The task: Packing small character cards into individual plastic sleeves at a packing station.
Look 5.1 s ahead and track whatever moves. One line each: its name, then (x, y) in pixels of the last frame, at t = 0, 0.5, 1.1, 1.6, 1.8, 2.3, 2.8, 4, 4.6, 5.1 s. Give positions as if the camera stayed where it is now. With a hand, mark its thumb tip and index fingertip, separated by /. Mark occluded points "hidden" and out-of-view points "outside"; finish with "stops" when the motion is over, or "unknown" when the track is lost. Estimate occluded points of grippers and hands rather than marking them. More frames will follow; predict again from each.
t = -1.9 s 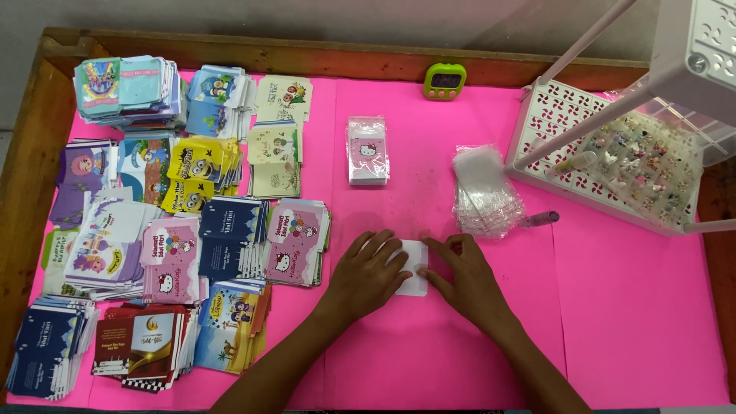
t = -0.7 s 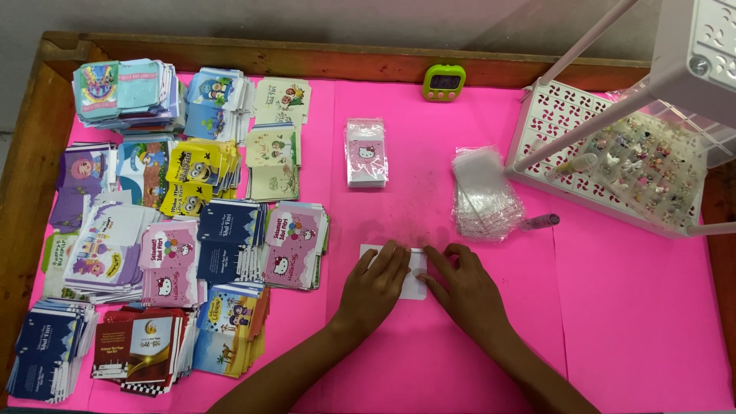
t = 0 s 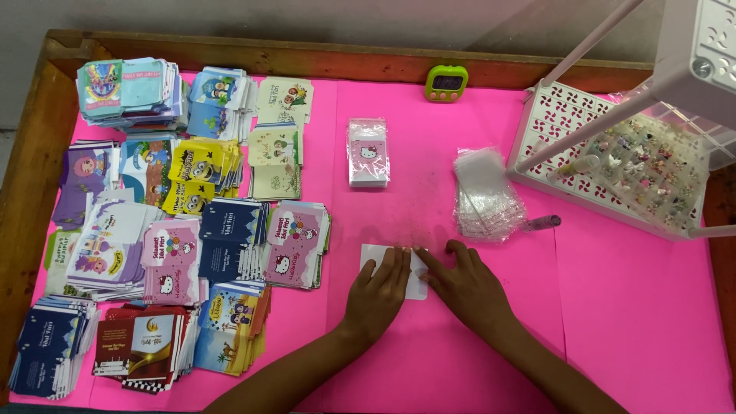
pink Hello Kitty card envelope: (394, 271) (395, 272) (394, 271) (394, 270) (394, 270) (397, 270) (397, 270) (436, 233) (434, 229) (420, 232)
left hand: (397, 270)/(407, 250) (396, 272)/(409, 249) (395, 272)/(404, 253) (390, 270)/(401, 252) (392, 271)/(405, 250) (390, 274)/(403, 248) (390, 270)/(404, 250) (417, 271)/(413, 268) (415, 266)/(406, 277) (410, 258)/(401, 252)
right hand: (427, 274)/(422, 246) (435, 274)/(433, 248) (412, 244)/(423, 267) (406, 248)/(420, 263) (412, 247)/(425, 264) (435, 245)/(447, 264) (437, 247)/(452, 268) (419, 265)/(418, 253) (434, 252)/(438, 263) (433, 249)/(428, 260)

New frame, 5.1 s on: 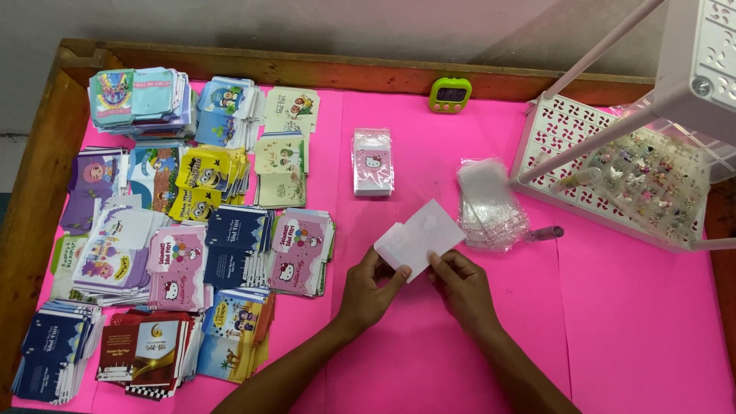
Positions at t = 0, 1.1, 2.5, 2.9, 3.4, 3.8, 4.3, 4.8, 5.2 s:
pink Hello Kitty card envelope: (420, 240) (430, 266) (427, 265) (426, 264) (427, 267) (425, 268) (414, 261) stops
left hand: (409, 267)/(401, 261) (419, 279)/(417, 267) (412, 279)/(412, 268) (413, 278)/(411, 269) (410, 278)/(410, 269) (407, 279)/(408, 268) (399, 273)/(398, 259) (392, 271)/(392, 252) (392, 269)/(392, 250)
right hand: (432, 258)/(427, 268) (425, 280)/(421, 262) (413, 276)/(422, 274) (415, 275)/(425, 273) (430, 261)/(433, 261) (431, 255)/(431, 254) (421, 274)/(422, 267) (421, 284)/(422, 276) (422, 283)/(423, 274)

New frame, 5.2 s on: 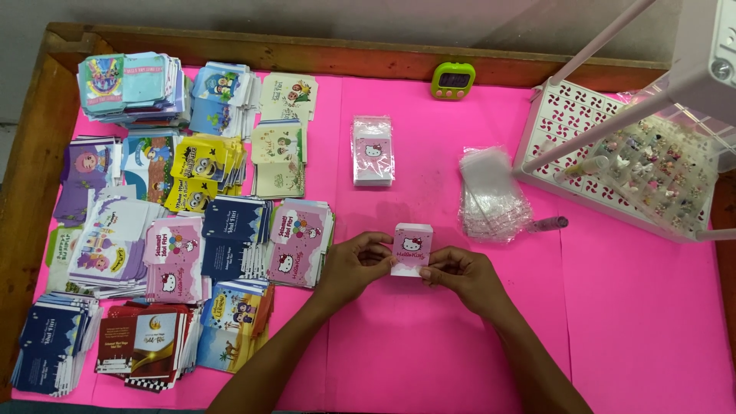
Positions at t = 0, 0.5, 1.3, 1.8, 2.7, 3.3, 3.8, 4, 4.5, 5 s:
pink Hello Kitty card envelope: (411, 250) (416, 254) (418, 259) (399, 285) (392, 282) (402, 263) (408, 291) (406, 293) (406, 290) (415, 289)
left hand: (393, 261)/(392, 241) (396, 266)/(397, 246) (400, 260)/(397, 241) (407, 263)/(406, 258) (394, 255)/(395, 255) (428, 297)/(428, 288) (409, 266)/(408, 265) (402, 262)/(401, 261) (400, 263)/(399, 259) (415, 273)/(417, 266)
right hand: (423, 274)/(424, 265) (430, 258)/(432, 258) (431, 253)/(424, 252) (411, 271)/(399, 271) (414, 272)/(405, 281) (420, 258)/(407, 263) (415, 271)/(408, 277) (418, 271)/(412, 280) (425, 267)/(420, 254) (418, 273)/(413, 268)

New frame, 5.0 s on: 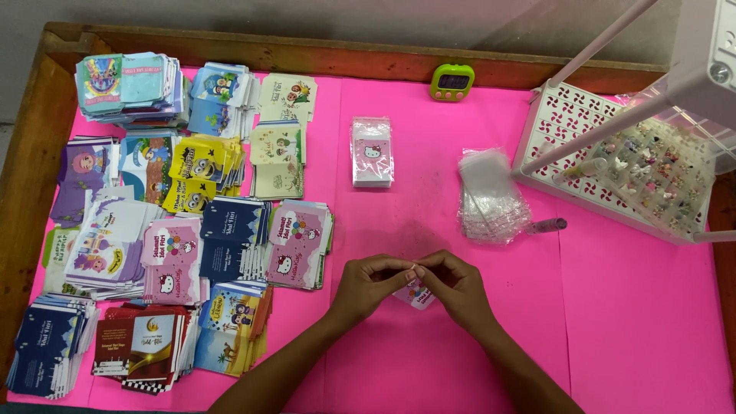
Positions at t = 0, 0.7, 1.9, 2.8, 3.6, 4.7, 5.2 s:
pink Hello Kitty card envelope: (414, 289) (418, 292) (415, 247) (422, 259) stops
clear plastic sleeve: hidden hidden hidden hidden (374, 226) (379, 231) (407, 245)
left hand: (415, 273)/(417, 265) (414, 274)/(418, 266) (385, 245)/(388, 245) (400, 268)/(407, 257) (370, 238)/(365, 216) (385, 248)/(381, 223) (396, 258)/(394, 232)
right hand: (417, 273)/(413, 267) (419, 271)/(417, 268) (421, 265)/(422, 266) (474, 227)/(490, 209) (419, 261)/(434, 237) (430, 258)/(432, 247) (427, 258)/(427, 244)

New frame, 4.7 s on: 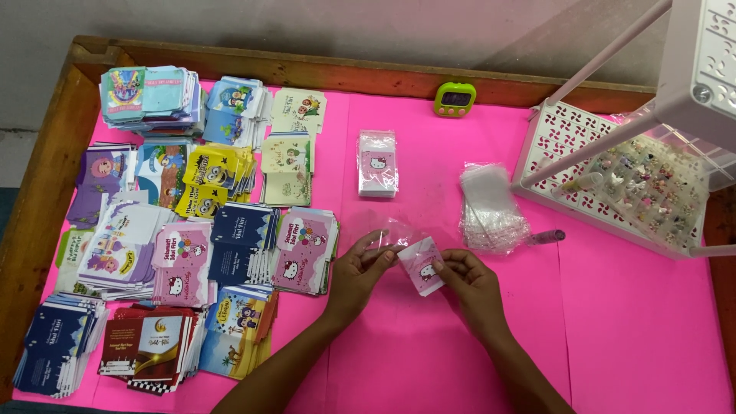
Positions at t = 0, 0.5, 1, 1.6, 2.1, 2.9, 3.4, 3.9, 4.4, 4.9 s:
clear plastic sleeve: (385, 239) (412, 253) (409, 250) (424, 264) (430, 264) (430, 264) (437, 271) (436, 267) (437, 270) (430, 267)
left hand: (391, 255)/(387, 232) (401, 266)/(399, 241) (395, 256)/(394, 231) (411, 273)/(406, 242) (398, 259)/(398, 255) (399, 262)/(400, 258) (409, 275)/(406, 272) (400, 260)/(398, 257) (393, 254)/(396, 250) (392, 252)/(393, 248)

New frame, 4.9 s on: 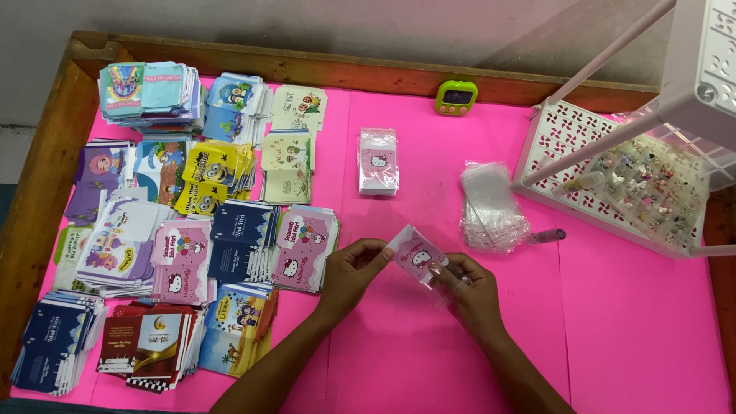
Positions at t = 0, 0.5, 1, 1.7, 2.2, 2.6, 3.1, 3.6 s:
pink Hello Kitty card envelope: (417, 255) (418, 256) (401, 235) (422, 260) (422, 260) (426, 264) (438, 287) (419, 249)
clear plastic sleeve: (429, 267) (430, 267) (411, 229) (424, 253) (424, 250) (429, 257) (444, 277) (419, 240)
left hand: (391, 252)/(392, 248) (391, 254)/(392, 247) (383, 254)/(380, 244) (401, 263)/(400, 259) (400, 265)/(402, 262) (403, 272)/(403, 266) (418, 293)/(417, 287) (405, 266)/(402, 261)
right hand: (430, 268)/(435, 261) (432, 267)/(437, 263) (474, 246)/(452, 238) (425, 272)/(431, 283) (429, 268)/(431, 281) (414, 270)/(419, 266) (442, 260)/(442, 262) (418, 270)/(424, 273)

